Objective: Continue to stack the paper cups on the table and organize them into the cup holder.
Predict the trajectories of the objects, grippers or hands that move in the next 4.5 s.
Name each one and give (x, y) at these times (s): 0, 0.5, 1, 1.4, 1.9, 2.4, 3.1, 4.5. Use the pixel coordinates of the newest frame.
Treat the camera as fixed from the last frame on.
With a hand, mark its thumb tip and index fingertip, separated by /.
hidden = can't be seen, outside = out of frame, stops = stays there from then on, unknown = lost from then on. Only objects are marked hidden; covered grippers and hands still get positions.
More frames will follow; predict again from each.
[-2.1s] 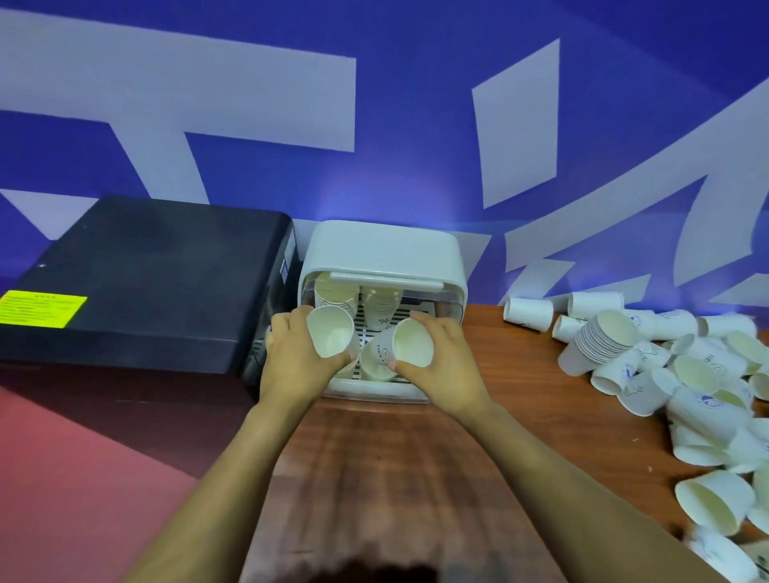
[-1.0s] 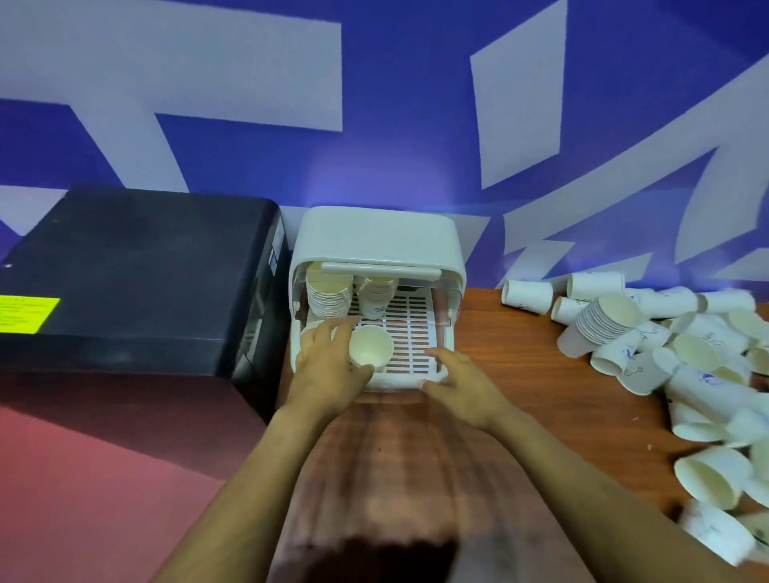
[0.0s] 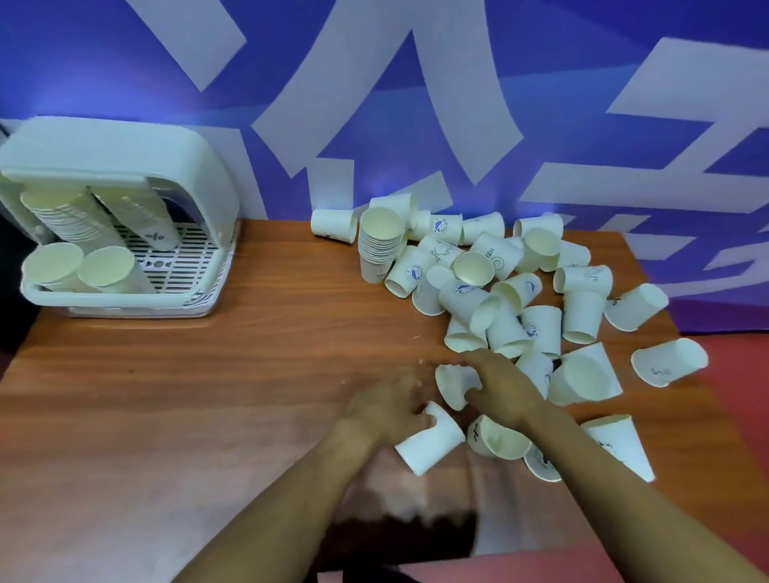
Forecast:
white paper cup: (430, 440) (436, 441) (383, 391) (303, 353) (109, 315) outside (15, 234) (49, 266)
white paper cup: (458, 385) (451, 387) (432, 354) (380, 335) (199, 298) (99, 272) (99, 260) (105, 268)
left hand: (436, 419)/(424, 390) (458, 434)/(440, 377) (406, 383)/(381, 348) (318, 347)/(289, 291) (106, 306)/(92, 261) outside (26, 246)/outside (377, 378)/(379, 341)
right hand: (470, 395)/(458, 366) (458, 391)/(431, 357) (427, 369)/(425, 328) (370, 335)/(383, 292) (168, 301)/(204, 234) (74, 287)/(99, 227) (61, 271)/(110, 230) (432, 363)/(430, 341)

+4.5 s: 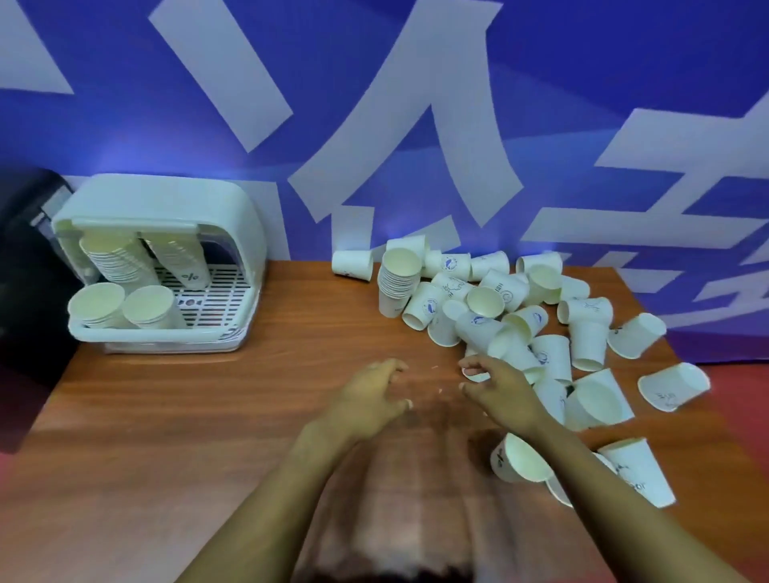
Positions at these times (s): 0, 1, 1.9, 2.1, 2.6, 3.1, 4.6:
white paper cup: (520, 460) (541, 459) (314, 341) (210, 337) (145, 336) (57, 274) (97, 301)
white paper cup: (550, 397) (541, 422) (429, 354) (321, 339) (238, 328) (181, 304) (153, 303)
left hand: (412, 402)/(410, 367) (545, 482)/(525, 423) (318, 354)/(313, 294) (211, 347)/(208, 286) (146, 345)/(138, 289) (63, 288)/(38, 239) (136, 342)/(154, 315)
right hand: (460, 388)/(456, 368) (564, 454)/(532, 408) (425, 374)/(428, 325) (311, 356)/(326, 313) (226, 334)/(235, 295) (163, 319)/(187, 273) (189, 355)/(201, 324)

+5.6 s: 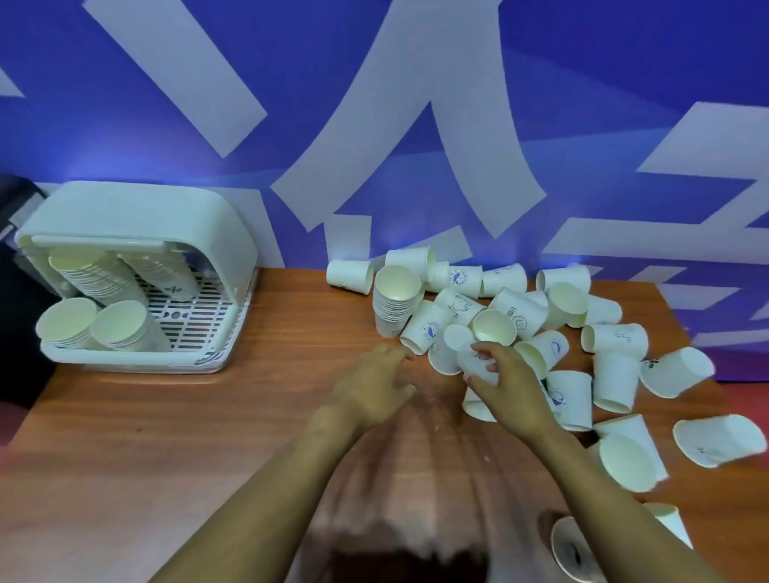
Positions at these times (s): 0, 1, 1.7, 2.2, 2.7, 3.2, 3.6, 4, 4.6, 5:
white paper cup: (449, 350) (465, 355) (364, 362) (244, 360) (67, 344) outside (36, 297) (51, 299) (66, 318) (66, 318)
white paper cup: (478, 364) (508, 369) (457, 346) (346, 349) (167, 341) (104, 312) (105, 310) (116, 315) (123, 322) (123, 322)
left hand: (413, 386)/(414, 352) (466, 355)/(469, 320) (362, 395)/(344, 345) (219, 404)/(229, 336) (48, 362)/(46, 316) outside (32, 321)/outside (40, 320)/(11, 280) (57, 337)/(55, 290) (144, 385)/(158, 356)
right hand: (466, 377)/(471, 347) (517, 388)/(520, 347) (459, 371)/(470, 324) (331, 372)/(360, 320) (135, 366)/(172, 312) (71, 324)/(105, 267) (77, 321)/(92, 269) (85, 329)/(103, 279) (111, 346)/(129, 305) (204, 379)/(210, 364)

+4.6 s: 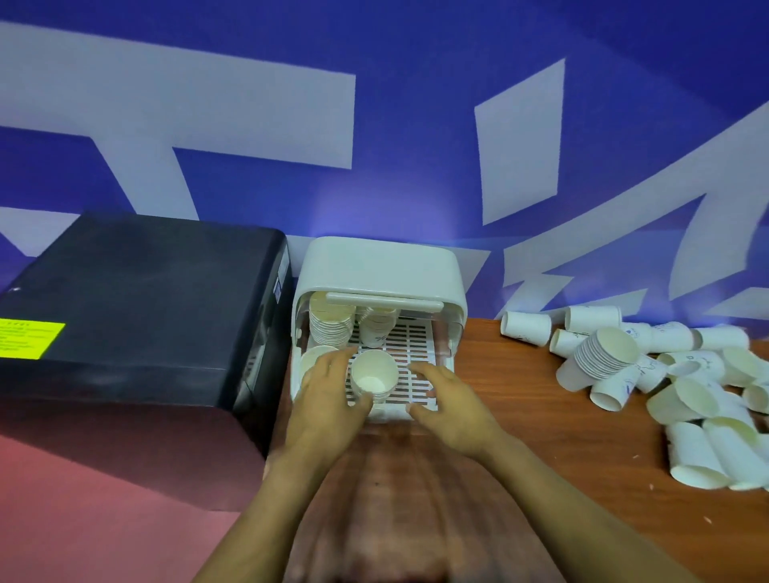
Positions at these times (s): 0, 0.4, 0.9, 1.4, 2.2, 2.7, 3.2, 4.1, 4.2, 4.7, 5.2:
white paper cup: (614, 387) (614, 387) (614, 387) (614, 387) (623, 387) (660, 424) (627, 437) (348, 377) (340, 362) (319, 341) (332, 353)
white paper cup: (682, 402) (682, 402) (682, 402) (681, 399) (670, 402) (700, 396) (661, 416) (441, 396) (432, 382) (383, 359) (378, 366)
left hand: (368, 395)/(357, 346) (460, 446)/(460, 416) (623, 449)/(603, 418) (650, 412)/(601, 380) (638, 402)/(596, 391) (667, 444)/(631, 406) (628, 473)/(610, 418) (369, 415)/(340, 353) (356, 397)/(329, 341) (338, 366)/(313, 318) (348, 377)/(327, 331)
right hand: (408, 403)/(408, 361) (505, 441)/(498, 424) (672, 431)/(663, 414) (699, 403)/(702, 369) (684, 409)/(686, 371) (719, 410)/(721, 364) (679, 437)/(679, 386) (428, 424)/(442, 356) (421, 405)/(435, 341) (366, 374)/(386, 318) (363, 380)/(384, 329)

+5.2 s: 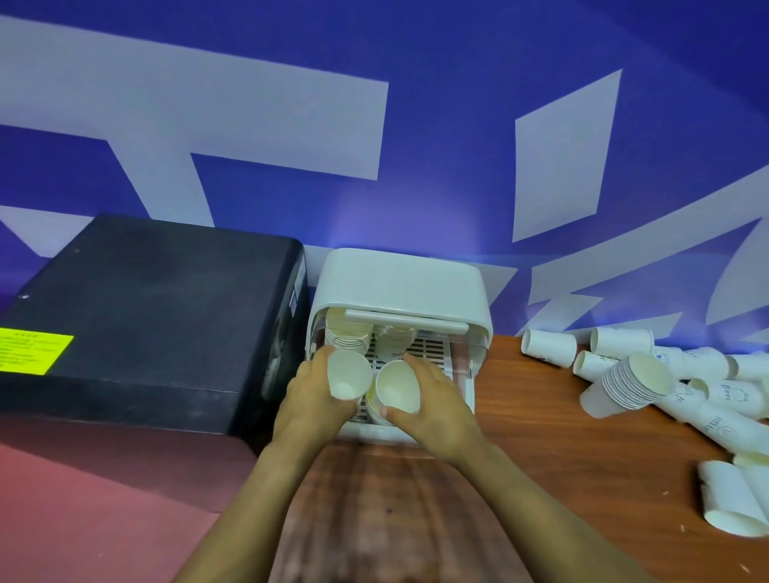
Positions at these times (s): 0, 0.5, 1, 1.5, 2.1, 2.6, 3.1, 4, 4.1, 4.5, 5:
white paper cup: (348, 374) (338, 387) (338, 387) (338, 387) (338, 387) (338, 387) (338, 387) (338, 387) (338, 387) hidden hidden
white paper cup: (732, 498) (732, 498) (732, 498) (732, 498) (737, 496) (740, 499) (739, 498) (488, 476) (466, 467) (369, 392) (350, 378)
white paper cup: outside outside outside outside outside outside outside (559, 459) (541, 455) (471, 406) (407, 384)
left hand: (365, 401)/(343, 349) (426, 435)/(420, 383) (558, 506)/(548, 459) outside/(743, 516) outside/(710, 476) outside/(718, 476) outside/(715, 456) (505, 478)/(475, 425) (480, 467)/(456, 414) (379, 397)/(360, 347) (354, 386)/(353, 346)
right hand: (381, 405)/(404, 349) (449, 433)/(455, 384) (609, 495)/(604, 455) outside outside outside outside (560, 488)/(580, 430) (540, 479)/(555, 419) (469, 429)/(480, 366) (403, 404)/(411, 346)

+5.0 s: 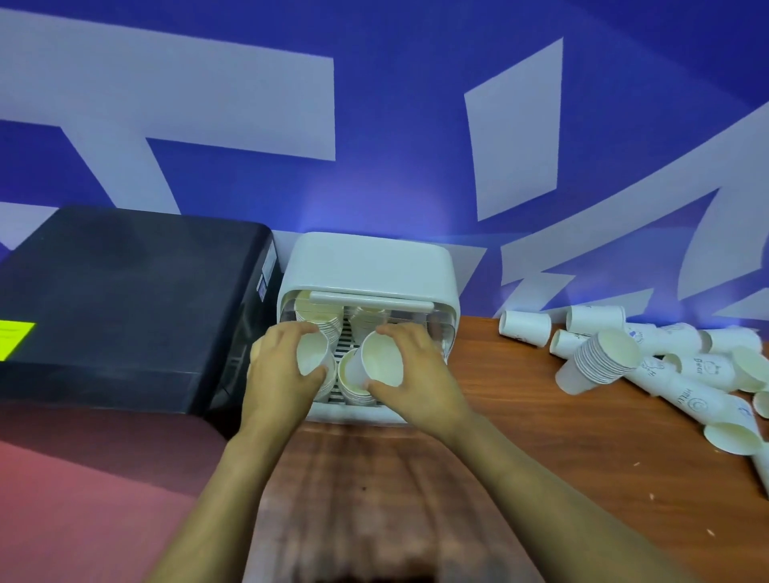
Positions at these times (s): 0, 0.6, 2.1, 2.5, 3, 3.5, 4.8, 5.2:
white paper cup: (373, 363) (363, 371) stops
white paper cup: hidden hidden outside outside outside (642, 496) (425, 389) (284, 326)
white paper cup: hidden hidden outside outside outside (708, 474) (506, 388) (391, 358)
left hand: (319, 366)/(317, 327) (334, 391)/(317, 333) outside outside outside (733, 582)/(707, 531) (475, 440)/(431, 370) (295, 364)/(272, 308)
right hand: (366, 382)/(375, 326) (366, 401)/(376, 340) outside outside outside outside (539, 425)/(537, 366) (385, 378)/(392, 323)

